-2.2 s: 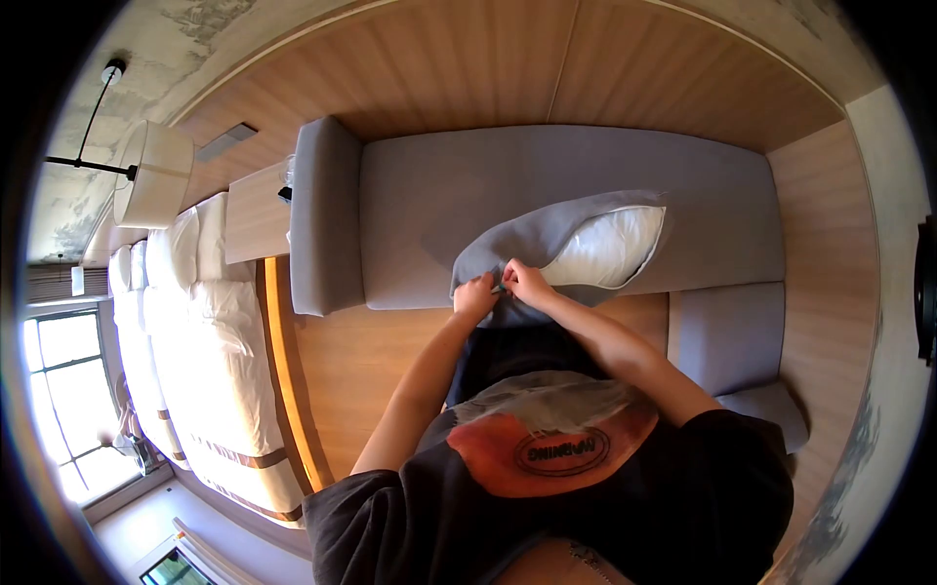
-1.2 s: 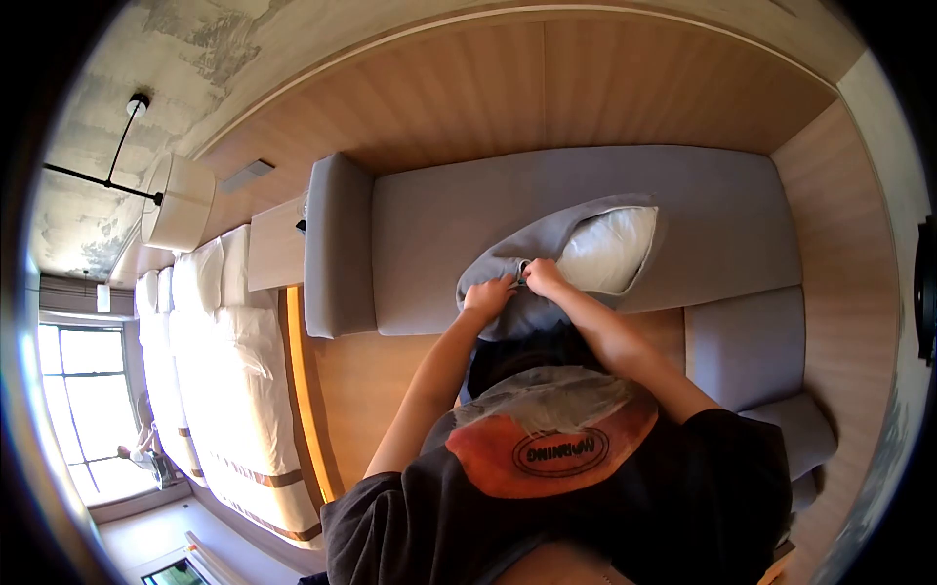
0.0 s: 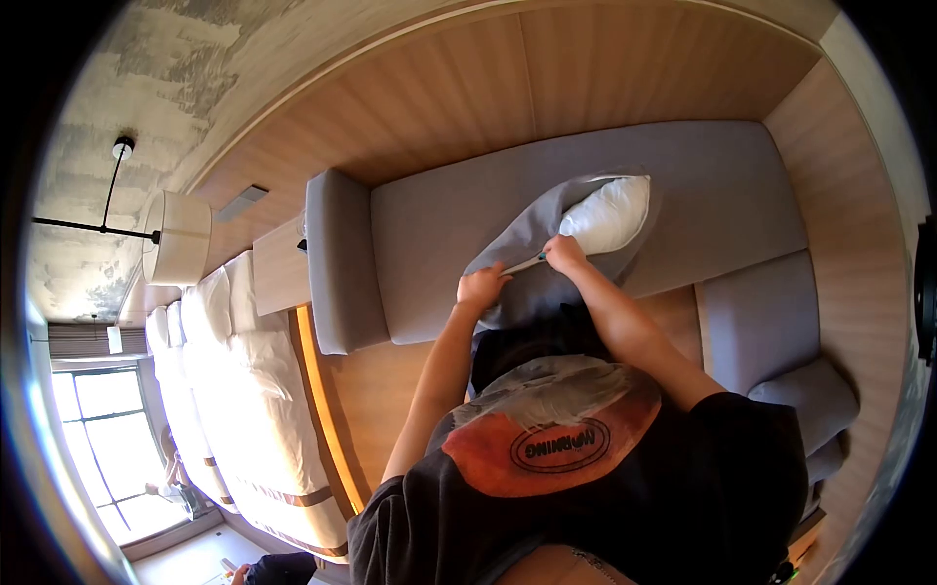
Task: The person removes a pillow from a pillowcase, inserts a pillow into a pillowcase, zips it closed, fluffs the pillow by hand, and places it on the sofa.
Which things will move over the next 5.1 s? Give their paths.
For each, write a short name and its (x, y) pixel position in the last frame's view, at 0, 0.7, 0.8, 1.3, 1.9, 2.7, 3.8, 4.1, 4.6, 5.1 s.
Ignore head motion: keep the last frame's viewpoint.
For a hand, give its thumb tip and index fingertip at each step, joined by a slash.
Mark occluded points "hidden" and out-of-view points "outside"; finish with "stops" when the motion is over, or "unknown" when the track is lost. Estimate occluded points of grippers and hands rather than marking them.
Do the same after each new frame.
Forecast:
left hand: (511, 278)/(498, 271) (508, 281)/(494, 275) (508, 281)/(493, 275) (507, 283)/(492, 277) (506, 281)/(491, 277) (504, 279)/(489, 274) (552, 282)/(537, 261) (545, 289)/(535, 289) (538, 302)/(529, 280) (520, 285)/(520, 277)
right hand: (548, 252)/(543, 251) (551, 254)/(547, 253) (552, 254)/(547, 253) (552, 252)/(550, 254) (557, 249)/(557, 251) (562, 248)/(557, 247) (560, 265)/(555, 269) (564, 230)/(568, 219) (555, 226)/(561, 232) (563, 230)/(568, 245)

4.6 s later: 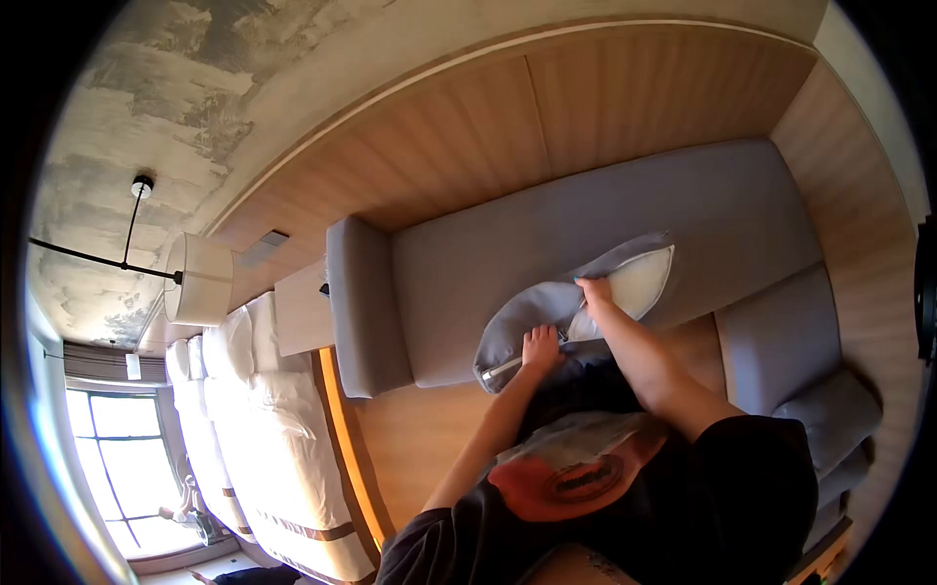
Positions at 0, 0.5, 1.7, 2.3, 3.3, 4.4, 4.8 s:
gray zippered pillowcase with white pillow inside: (571, 313) (573, 320) (523, 316) (528, 321) stops
left hand: (561, 352)/(552, 331) (544, 338)/(544, 330) (510, 301)/(504, 307) (528, 337)/(519, 343) (481, 337)/(473, 332) (481, 348)/(480, 346) (486, 348)/(485, 344)
right hand: (576, 276)/(582, 281) (585, 282)/(590, 297) (531, 331)/(533, 329) (527, 318)/(528, 318) (538, 330)/(530, 332) stops

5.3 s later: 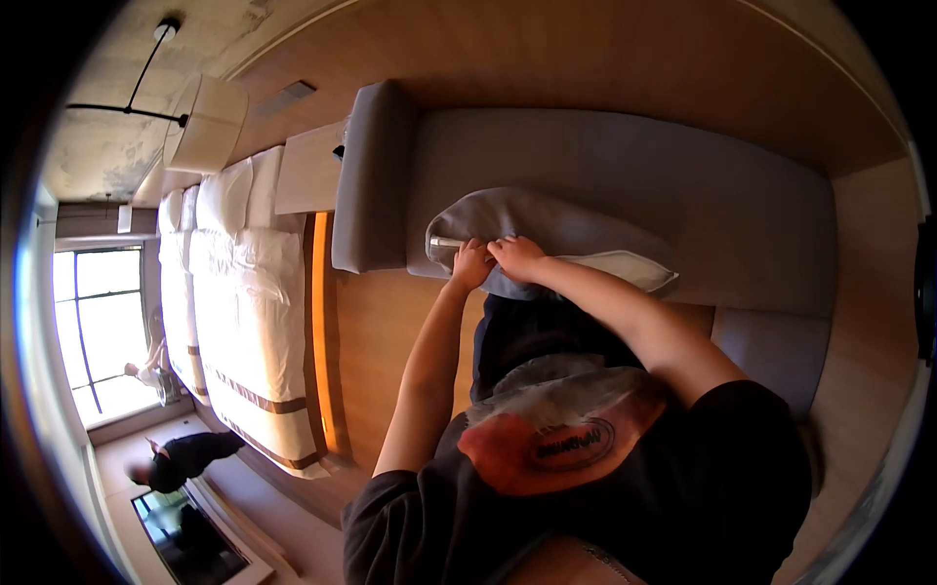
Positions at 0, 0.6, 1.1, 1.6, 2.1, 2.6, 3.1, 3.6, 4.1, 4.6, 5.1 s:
gray zippered pillowcase with white pillow inside: (545, 247) (535, 240) (545, 239) (550, 241) (550, 241) (554, 245) (559, 244) stops
left hand: (495, 262)/(491, 255) (483, 250)/(485, 234) (487, 229)/(492, 229) (484, 223)/(486, 223) (519, 245)/(522, 240) (512, 242)/(513, 240) (516, 241)/(515, 238) (516, 239)/(518, 236) (520, 235)/(520, 233) (523, 234)/(524, 230) (566, 251)/(557, 242)
right hand: (500, 266)/(493, 251) (502, 242)/(501, 240) (519, 237)/(516, 235) (531, 235)/(529, 233) (535, 247)/(538, 245) (552, 249)/(552, 248) (560, 250)/(560, 249) (567, 251)/(565, 249) (570, 249)/(571, 248) stops

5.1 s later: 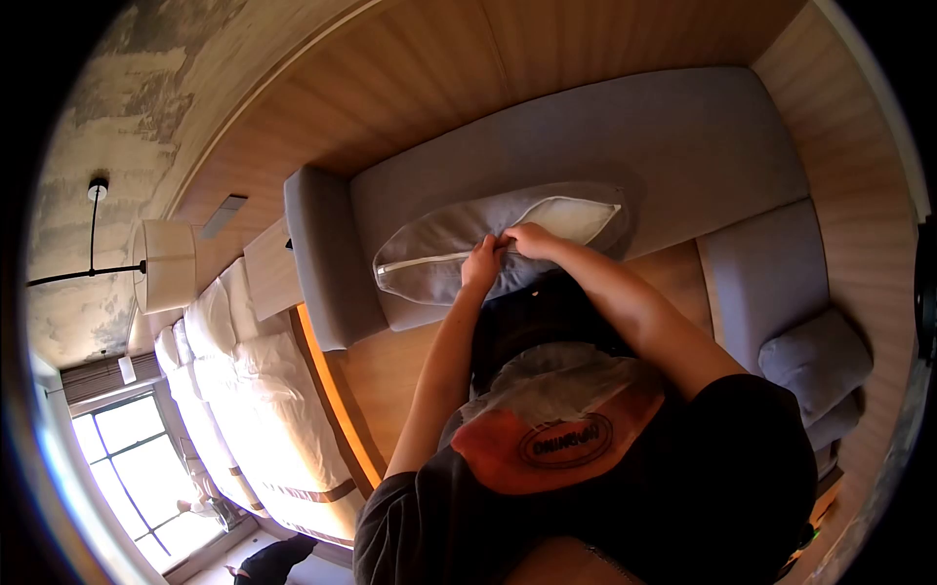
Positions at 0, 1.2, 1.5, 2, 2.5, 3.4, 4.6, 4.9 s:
left hand: (504, 251)/(493, 246) (493, 255)/(489, 262) (501, 252)/(497, 257) (514, 244)/(510, 251) (520, 240)/(516, 248) (524, 240)/(520, 248) (544, 209)/(534, 212) (549, 208)/(536, 214)
right hand: (512, 244)/(502, 245) (513, 258)/(502, 251) (519, 254)/(508, 248) (536, 243)/(520, 239) (554, 235)/(544, 234) (551, 263)/(531, 242) (563, 251)/(561, 246) (547, 258)/(538, 251)

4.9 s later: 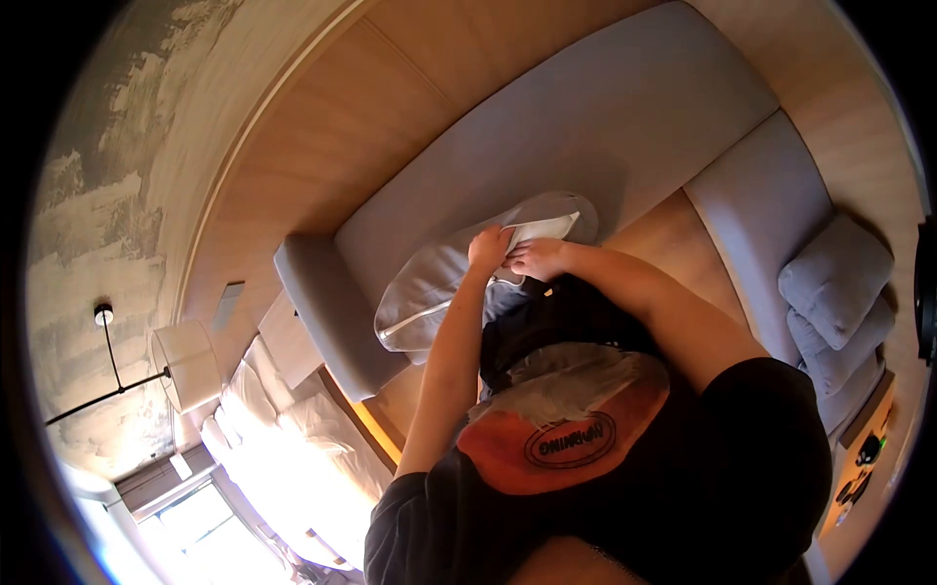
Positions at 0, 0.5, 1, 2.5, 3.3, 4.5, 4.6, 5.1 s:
left hand: (510, 227)/(502, 236) (515, 246)/(508, 250) (509, 252)/(505, 248) (483, 266)/(480, 267) (492, 280)/(484, 279) (511, 274)/(508, 269) (513, 267)/(510, 266) (521, 263)/(513, 256)
right hand: (523, 274)/(513, 270) (513, 257)/(514, 252) (526, 259)/(522, 255) (522, 247)/(512, 245) (524, 249)/(512, 247) (528, 247)/(515, 244) (528, 250)/(514, 245) (520, 261)/(513, 252)

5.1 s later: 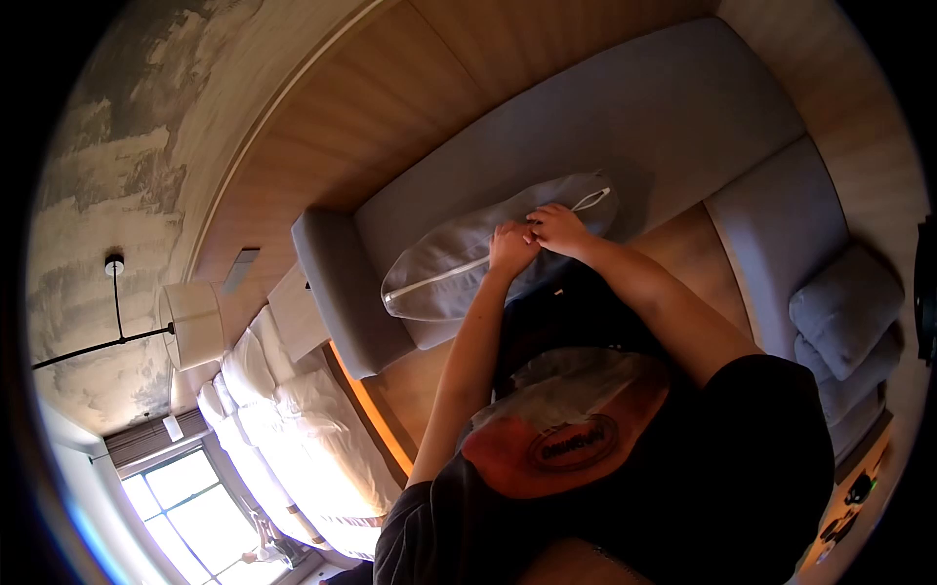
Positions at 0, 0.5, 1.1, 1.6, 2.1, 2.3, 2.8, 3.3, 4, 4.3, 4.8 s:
left hand: (536, 240)/(529, 232) (526, 241)/(521, 230) (531, 237)/(525, 227) (541, 227)/(536, 220) (543, 230)/(536, 220) (543, 230)/(537, 219) (554, 228)/(545, 214) (563, 224)/(555, 214) (566, 231)/(556, 222) stops
right hand: (535, 239)/(529, 229) (533, 230)/(533, 221) (547, 222)/(547, 211) (549, 226)/(553, 215) (560, 219)/(561, 209) (564, 218)/(565, 207) (571, 220)/(572, 208) (576, 215)/(576, 201) (595, 213)/(596, 198) (601, 213)/(602, 194) (615, 207)/(621, 190)

